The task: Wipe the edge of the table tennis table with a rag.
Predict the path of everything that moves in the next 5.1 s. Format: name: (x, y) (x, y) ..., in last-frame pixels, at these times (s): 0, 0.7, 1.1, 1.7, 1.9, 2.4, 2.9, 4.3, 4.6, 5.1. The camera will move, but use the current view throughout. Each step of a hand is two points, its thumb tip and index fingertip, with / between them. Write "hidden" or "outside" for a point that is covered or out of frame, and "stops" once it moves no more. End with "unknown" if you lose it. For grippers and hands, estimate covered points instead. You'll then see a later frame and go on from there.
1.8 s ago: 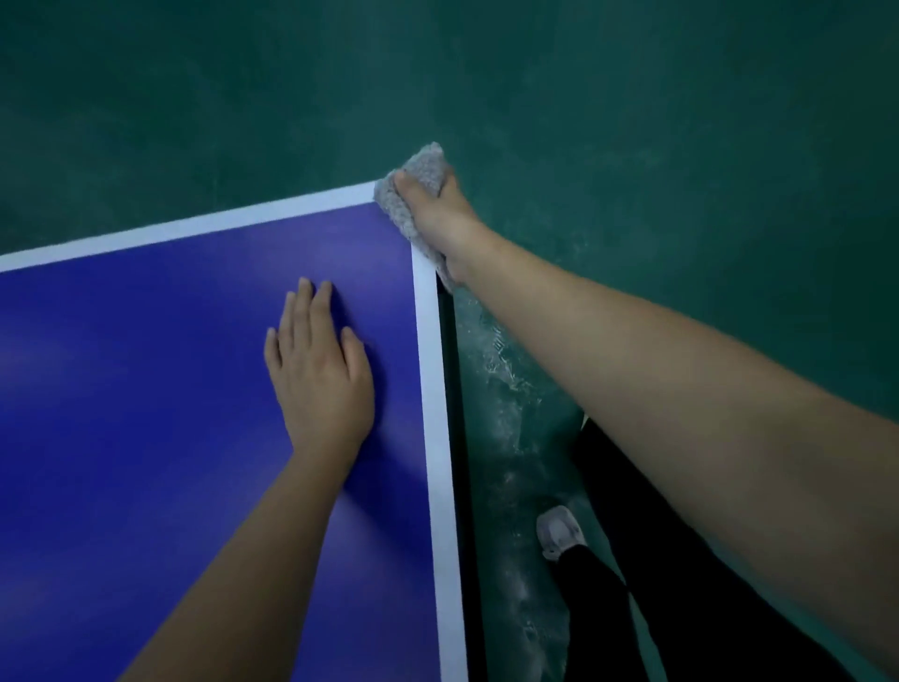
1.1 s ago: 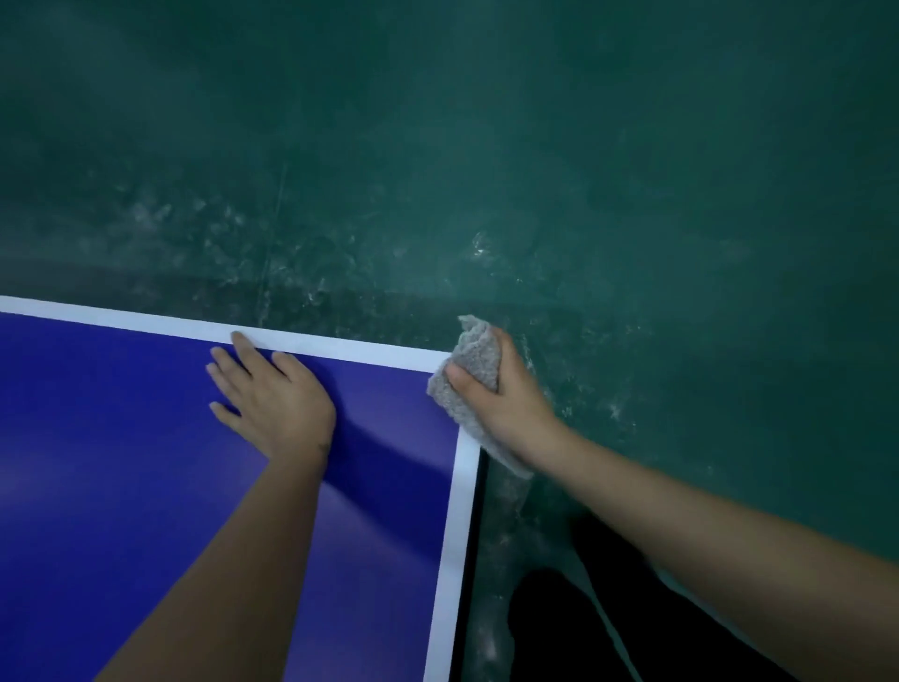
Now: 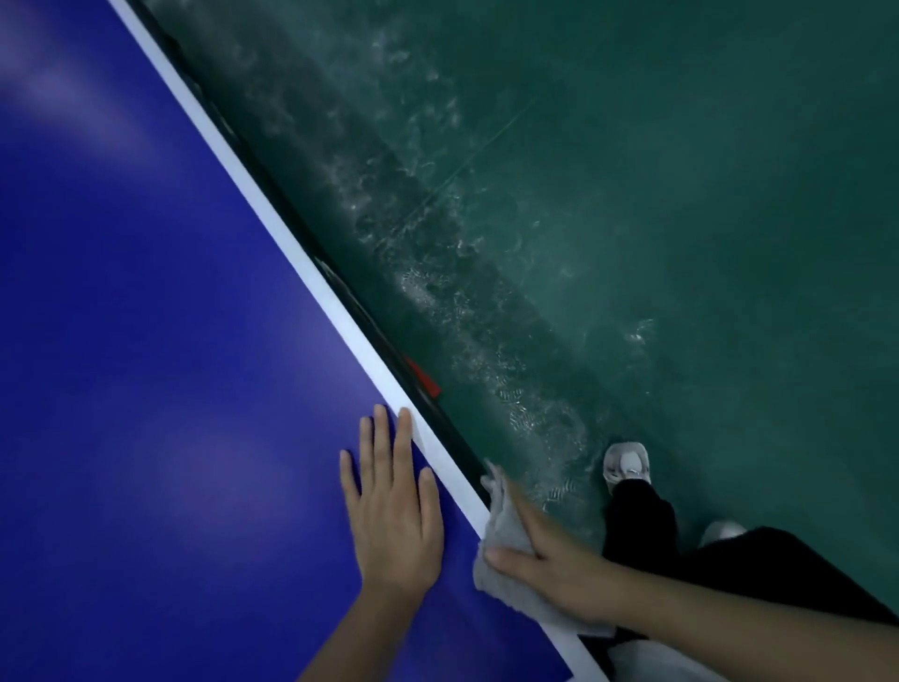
gray rag: (506, 551) (465, 489) (284, 243) (290, 254) (227, 157) (210, 132) (180, 89) outside outside outside
left hand: (417, 463)/(397, 409) (392, 466)/(372, 423) (237, 254)/(211, 241) (204, 212)/(183, 191) (203, 209)/(183, 190) (200, 195)/(165, 159) (103, 48)/(82, 33) outside outside outside
right hand: (474, 548)/(487, 462) (438, 485)/(457, 418) (254, 232)/(292, 203) (271, 252)/(300, 215) (199, 149)/(227, 132) (180, 124)/(207, 103) (155, 74)/(172, 66) outside outside outside

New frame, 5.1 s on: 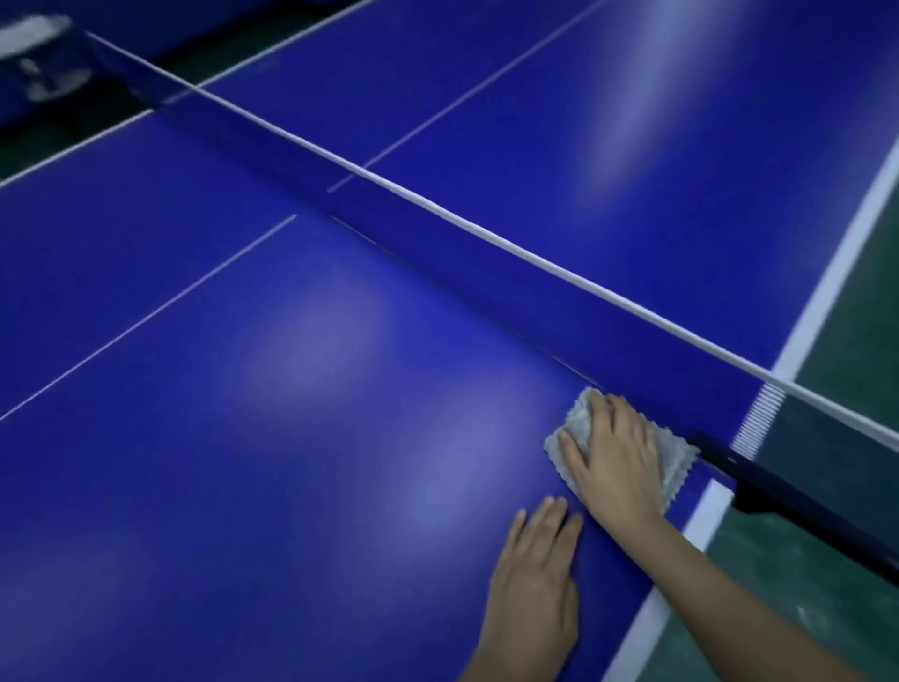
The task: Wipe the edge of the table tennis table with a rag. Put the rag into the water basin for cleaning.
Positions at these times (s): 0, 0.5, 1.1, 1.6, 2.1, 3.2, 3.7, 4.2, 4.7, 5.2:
gray rag: (618, 447) (399, 305) (341, 370) (284, 432) (299, 365) outside outside outside outside outside
left hand: (555, 590)/(574, 541) (289, 489)/(260, 444) unknown
right hand: (564, 434)/(596, 400) (357, 305)/(376, 270) unknown

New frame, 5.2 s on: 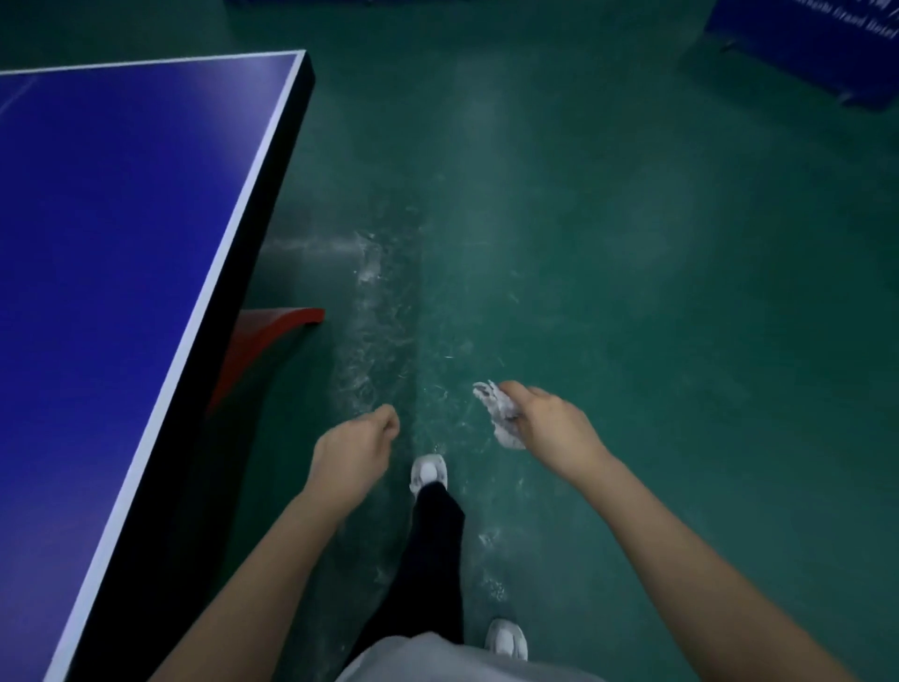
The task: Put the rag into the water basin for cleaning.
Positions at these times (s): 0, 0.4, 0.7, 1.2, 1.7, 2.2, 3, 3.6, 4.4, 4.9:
gray rag: (501, 412) (458, 224) (439, 153) (432, 46) outside outside outside outside outside outside
left hand: (392, 424)/(387, 432) (381, 237)/(375, 226) (380, 157)/(377, 153) (394, 49)/(390, 51) (356, 7)/(351, 11) outside outside outside outside outside
right hand: (504, 412)/(502, 383) (465, 215)/(463, 209) (445, 144)/(441, 139) (437, 39)/(432, 38) outside outside outside outside outside outside

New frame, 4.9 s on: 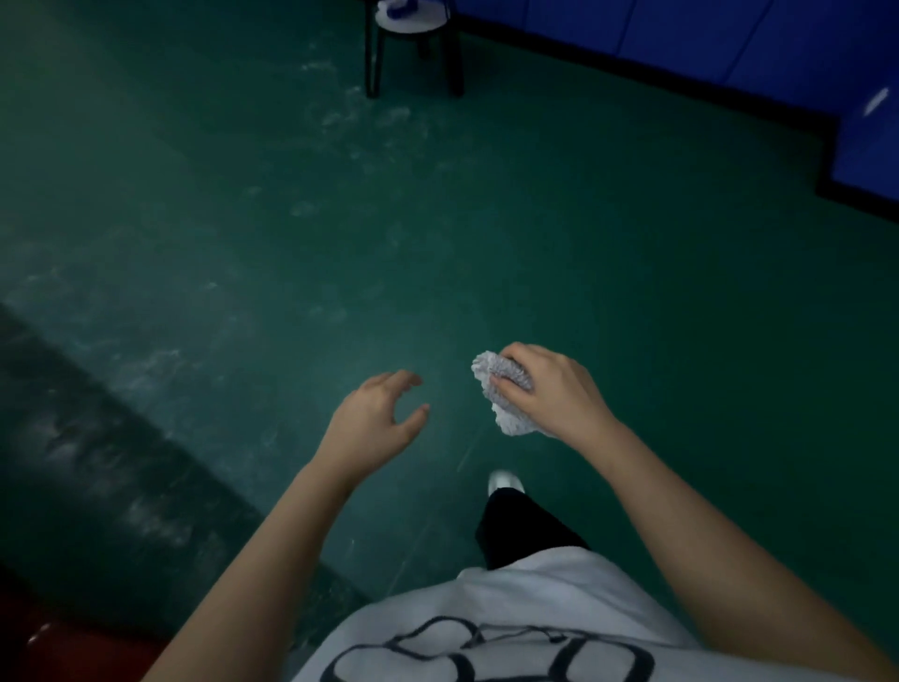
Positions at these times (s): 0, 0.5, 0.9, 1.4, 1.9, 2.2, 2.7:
gray rag: (504, 389) (427, 153) (386, 67) outside outside outside outside
left hand: (425, 403)/(418, 381) (377, 156)/(372, 151) (344, 75)/(341, 74) outside outside outside outside
right hand: (492, 376)/(501, 365) (417, 142)/(425, 143) (377, 55)/(384, 59) outside outside outside outside

